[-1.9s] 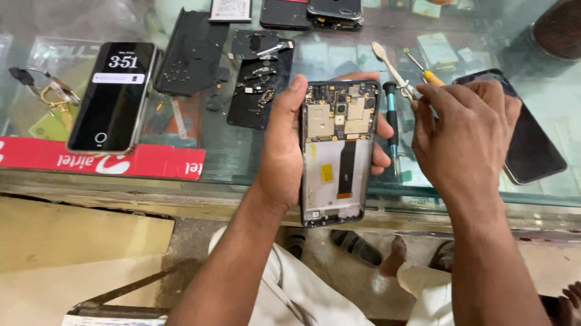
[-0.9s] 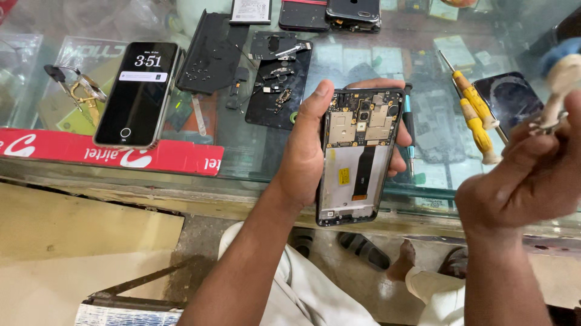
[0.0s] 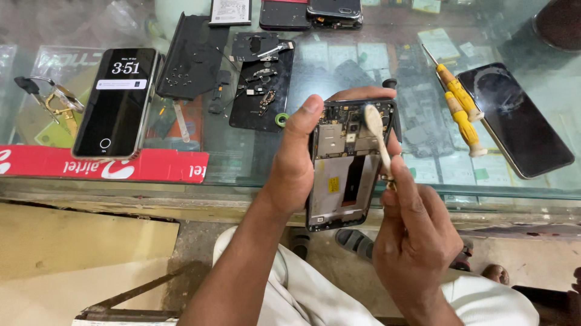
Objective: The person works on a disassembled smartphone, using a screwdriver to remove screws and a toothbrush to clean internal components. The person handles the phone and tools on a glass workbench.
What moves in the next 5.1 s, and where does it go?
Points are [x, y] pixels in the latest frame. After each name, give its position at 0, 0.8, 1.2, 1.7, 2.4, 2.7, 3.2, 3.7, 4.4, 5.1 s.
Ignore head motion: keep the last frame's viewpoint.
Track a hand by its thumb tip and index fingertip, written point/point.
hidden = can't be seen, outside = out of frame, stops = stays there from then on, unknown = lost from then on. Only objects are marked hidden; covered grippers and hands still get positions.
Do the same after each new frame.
disassembled smartphone: [350, 163] [353, 168] [351, 174] [353, 181] [353, 181] [354, 182] [353, 172] [353, 173] [348, 172] [340, 170]
white toothbrush with blue bristles: [390, 179] [423, 222] [384, 197] [378, 180] [386, 173] [387, 176] [416, 197] [375, 250] [376, 225] [323, 230]
left hand: [308, 93]/[382, 105] [314, 104]/[384, 111] [331, 120]/[394, 122] [337, 122]/[394, 122] [338, 118]/[395, 126] [338, 118]/[398, 125] [312, 102]/[385, 117] [311, 104]/[383, 117] [308, 105]/[378, 119] [328, 140]/[378, 121]
right hand: [384, 199]/[387, 163] [398, 221]/[415, 181] [359, 157]/[383, 127] [384, 170]/[392, 133] [390, 167]/[397, 129] [394, 164]/[400, 129] [395, 186]/[420, 164] [350, 222]/[381, 165] [335, 225]/[361, 163] [306, 222]/[336, 156]

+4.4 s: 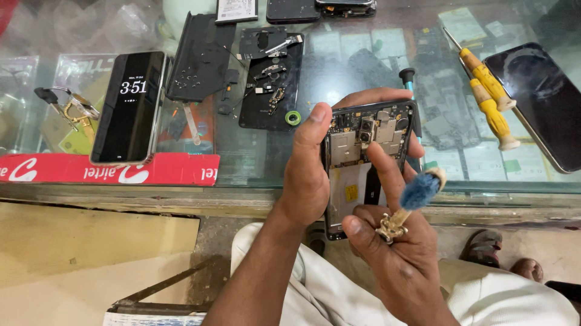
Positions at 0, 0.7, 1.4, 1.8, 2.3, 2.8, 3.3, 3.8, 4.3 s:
disassembled smartphone: [363, 170] [355, 169] [350, 168] [348, 166] [363, 167] [371, 169] [367, 160] [364, 156] [359, 150]
white toothbrush with blue bristles: [395, 224] [338, 230] [357, 219] [367, 200] [381, 180] [391, 197] [385, 177] [388, 174] [380, 166]
left hand: [319, 102]/[395, 112] [341, 138]/[395, 114] [333, 129]/[395, 109] [339, 127]/[395, 109] [298, 95]/[404, 102] [291, 95]/[407, 114] [312, 77]/[408, 97] [326, 74]/[398, 103] [325, 73]/[394, 98]
right hand: [352, 224]/[378, 158] [320, 222]/[350, 153] [354, 228]/[363, 171] [366, 231]/[378, 186] [372, 217]/[387, 171] [377, 222]/[396, 176] [379, 204]/[392, 158] [377, 197]/[389, 151] [374, 188]/[381, 141]

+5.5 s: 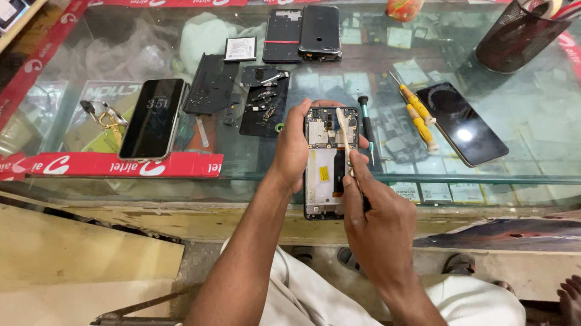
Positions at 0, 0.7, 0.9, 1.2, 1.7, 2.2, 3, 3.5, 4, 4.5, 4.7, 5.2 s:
white toothbrush with blue bristles: [350, 166] [344, 166] [347, 171] [348, 170] [349, 173] [346, 170] [346, 183] [348, 176] [348, 176] [374, 181] [362, 189] [362, 187]
right hand: [348, 184]/[353, 153] [341, 183]/[349, 152] [343, 183]/[351, 151] [346, 184]/[352, 152] [345, 189]/[353, 156] [344, 190]/[352, 159] [342, 194]/[349, 161] [348, 195]/[350, 165] [349, 195]/[351, 166] [363, 196]/[373, 169] [360, 194]/[368, 167] [356, 199]/[366, 171]

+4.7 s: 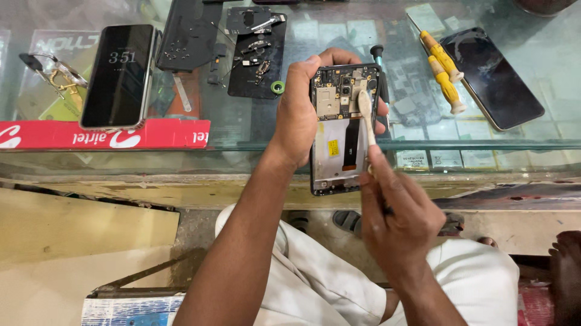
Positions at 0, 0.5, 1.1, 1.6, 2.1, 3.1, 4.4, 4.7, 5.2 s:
white toothbrush with blue bristles: [373, 158] [373, 157] [377, 148] [344, 163] [328, 155] [344, 223] [348, 205] [375, 180] [363, 168]
left hand: [313, 58]/[360, 71] [314, 62]/[356, 78] [316, 63]/[357, 84] [313, 63]/[359, 80] [311, 61]/[358, 78] [302, 50]/[352, 62] [297, 52]/[342, 58] stops
right hand: [369, 164]/[382, 133] [365, 170]/[378, 139] [369, 170]/[382, 139] [340, 182]/[349, 145] [336, 172]/[341, 128] [343, 240]/[345, 209] [347, 222]/[349, 190] [354, 205]/[359, 170] [343, 188]/[352, 153]

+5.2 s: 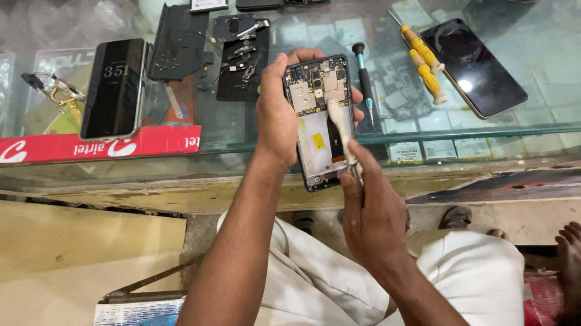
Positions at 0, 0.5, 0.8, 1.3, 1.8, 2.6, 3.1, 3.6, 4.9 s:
disassembled smartphone: [322, 122] [326, 123] [324, 122] [326, 124] [328, 126] [330, 123] [342, 128] [341, 125] [363, 128]
white toothbrush with blue bristles: [353, 163] [359, 147] [335, 158] [346, 135] [332, 160] [344, 142] [359, 180] [365, 184] [364, 128]
left hand: [280, 55]/[325, 57] [283, 54]/[327, 58] [281, 54]/[327, 58] [283, 54]/[329, 58] [287, 58]/[334, 66] [288, 54]/[336, 61] [333, 64]/[329, 58] [316, 67]/[321, 64] [325, 72]/[351, 64]
right hand: [336, 184]/[342, 149] [343, 169]/[347, 136] [344, 172]/[345, 138] [345, 151]/[349, 120] [334, 172]/[339, 142] [338, 160]/[345, 130] [344, 185]/[356, 165] [366, 185]/[361, 167] [378, 141]/[368, 108]

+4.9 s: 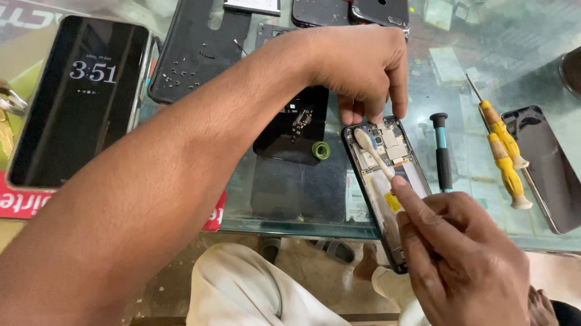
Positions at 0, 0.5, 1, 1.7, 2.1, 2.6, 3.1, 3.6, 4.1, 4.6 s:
disassembled smartphone: [398, 192] [393, 194] [395, 193] [394, 191] [378, 182] [358, 164] [361, 160] [358, 161] [354, 163] [353, 160]
white toothbrush with blue bristles: [405, 197] [432, 189] [412, 191] [400, 212] [367, 191] [362, 195] [366, 208] [365, 201] [352, 203] [353, 193]
left hand: [367, 117]/[397, 114] [363, 115]/[395, 113] [366, 116]/[397, 115] [367, 117]/[395, 114] [361, 116]/[383, 112] [357, 101]/[373, 93] [357, 99]/[369, 92] [353, 98]/[364, 93] [348, 98]/[353, 95] [350, 96]/[355, 94]
right hand: [420, 218]/[415, 176] [430, 210]/[427, 175] [420, 218]/[412, 178] [423, 249]/[414, 212] [375, 236]/[372, 192] [371, 238]/[365, 194] [376, 254]/[372, 209] [365, 236]/[367, 192] [353, 237]/[357, 195] [357, 236]/[361, 193]

